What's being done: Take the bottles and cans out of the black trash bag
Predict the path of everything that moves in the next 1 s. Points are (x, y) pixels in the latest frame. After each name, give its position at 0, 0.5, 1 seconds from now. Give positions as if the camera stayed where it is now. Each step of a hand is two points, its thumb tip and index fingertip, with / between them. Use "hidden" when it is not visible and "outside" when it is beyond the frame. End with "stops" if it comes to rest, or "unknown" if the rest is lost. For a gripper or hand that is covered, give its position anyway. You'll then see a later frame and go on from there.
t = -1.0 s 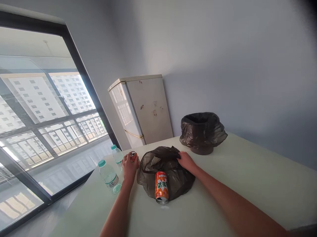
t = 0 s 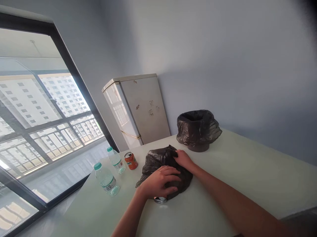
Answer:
orange soda can: (159, 191) (158, 184) (162, 185)
black trash bag: (166, 164) (169, 170) (170, 170)
left hand: (176, 188)/(180, 181) (157, 174)/(166, 177) (161, 199)/(168, 178)

